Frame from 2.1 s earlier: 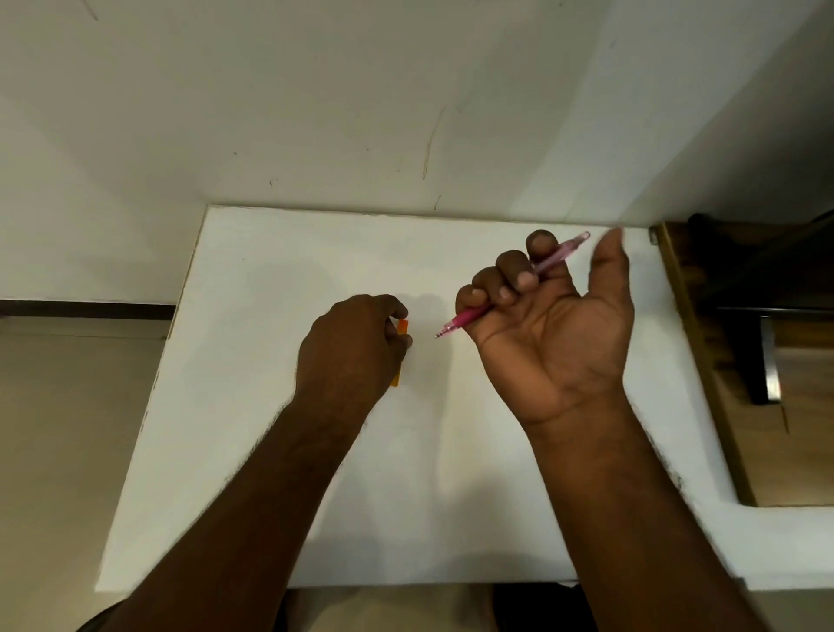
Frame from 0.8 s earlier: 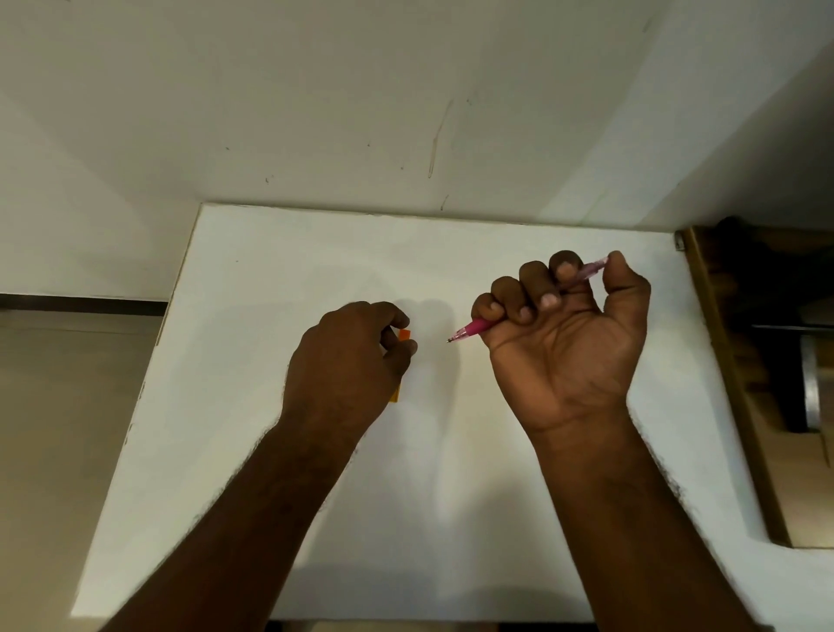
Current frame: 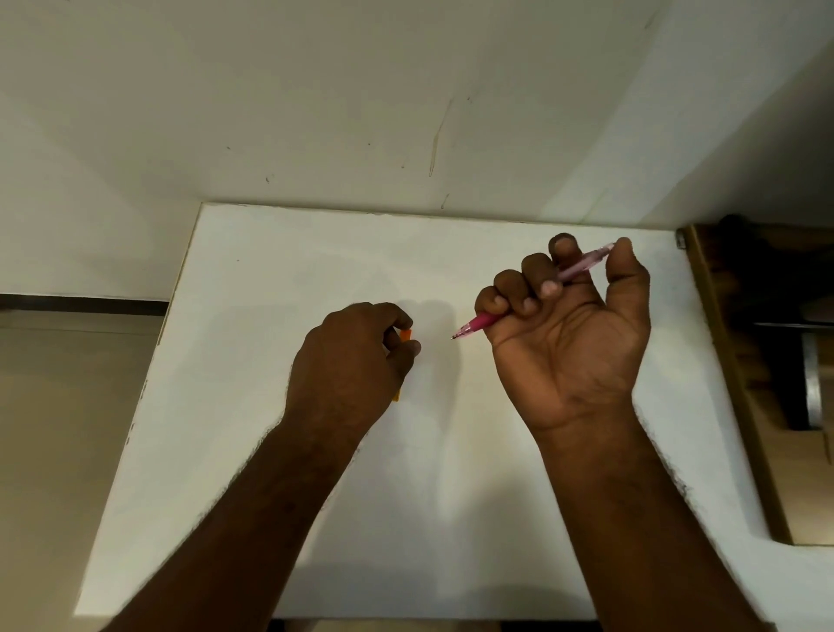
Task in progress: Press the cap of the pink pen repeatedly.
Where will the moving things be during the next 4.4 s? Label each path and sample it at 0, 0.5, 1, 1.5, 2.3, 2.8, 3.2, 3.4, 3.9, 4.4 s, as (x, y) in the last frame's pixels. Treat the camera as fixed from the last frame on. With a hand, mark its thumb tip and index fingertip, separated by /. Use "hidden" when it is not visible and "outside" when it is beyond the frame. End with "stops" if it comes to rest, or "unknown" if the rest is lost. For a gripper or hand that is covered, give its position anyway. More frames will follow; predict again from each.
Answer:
pink mechanical pen: (536, 291) (533, 293) (536, 294) (534, 298) (534, 298) (536, 295) (534, 291) (534, 284) (530, 292) (513, 292)
right hand: (601, 243)/(556, 260) (600, 243)/(557, 273) (609, 247)/(565, 282) (604, 251)/(565, 287) (602, 247)/(565, 289) (605, 242)/(567, 283) (605, 239)/(551, 261) (582, 238)/(554, 250) (593, 233)/(544, 273) (556, 230)/(507, 283)

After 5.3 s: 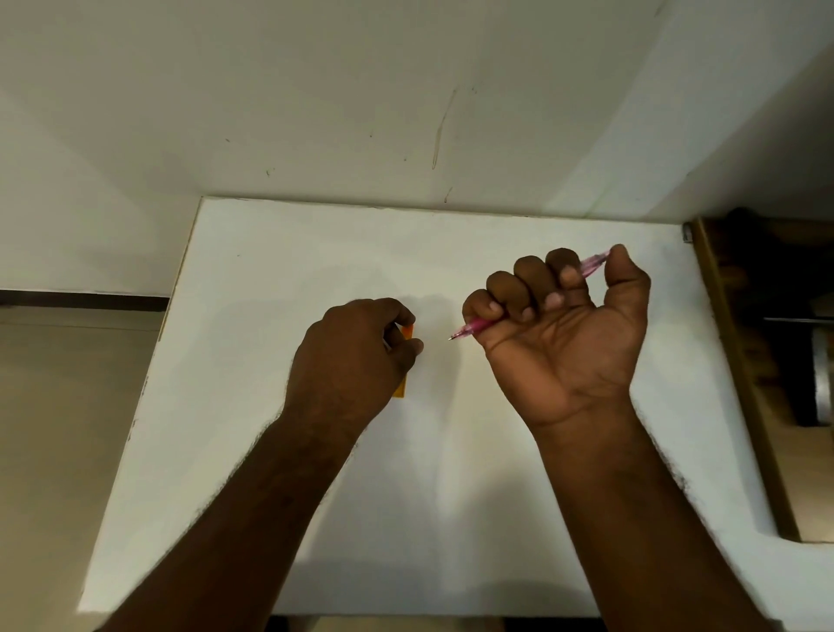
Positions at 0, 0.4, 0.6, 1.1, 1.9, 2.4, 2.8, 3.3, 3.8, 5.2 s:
left hand: (417, 337)/(410, 321) (417, 337)/(411, 320) (417, 336)/(410, 320) (418, 334)/(410, 318) (417, 336)/(411, 319) (417, 336)/(411, 319) (418, 336)/(412, 319) (417, 336)/(411, 319) (420, 336)/(411, 320) (450, 331)/(417, 307)

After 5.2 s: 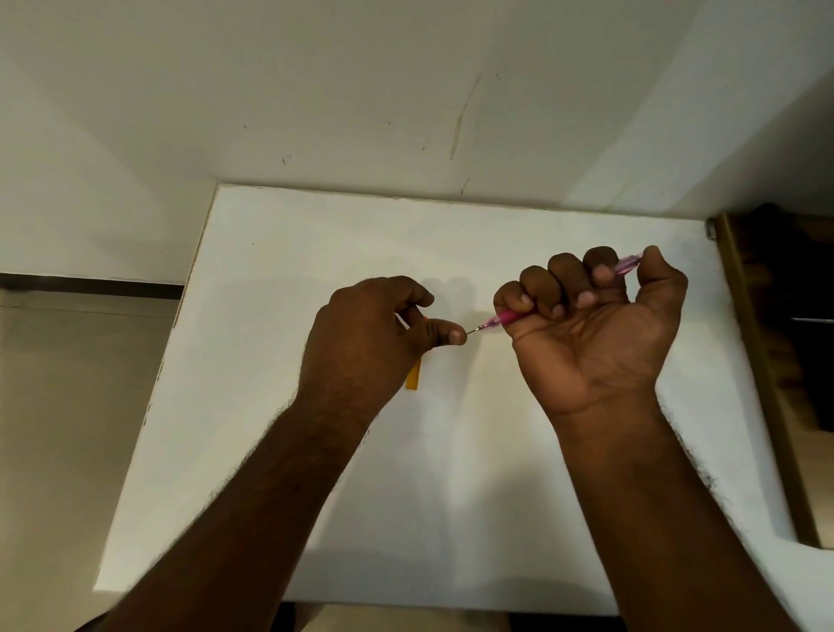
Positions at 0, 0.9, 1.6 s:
pink mechanical pen: (560, 292) (564, 291) (548, 273)
left hand: (467, 324)/(433, 298) (473, 322)/(437, 300) (417, 339)/(419, 318)
right hand: (632, 247)/(596, 284) (637, 248)/(599, 282) (549, 258)/(533, 231)

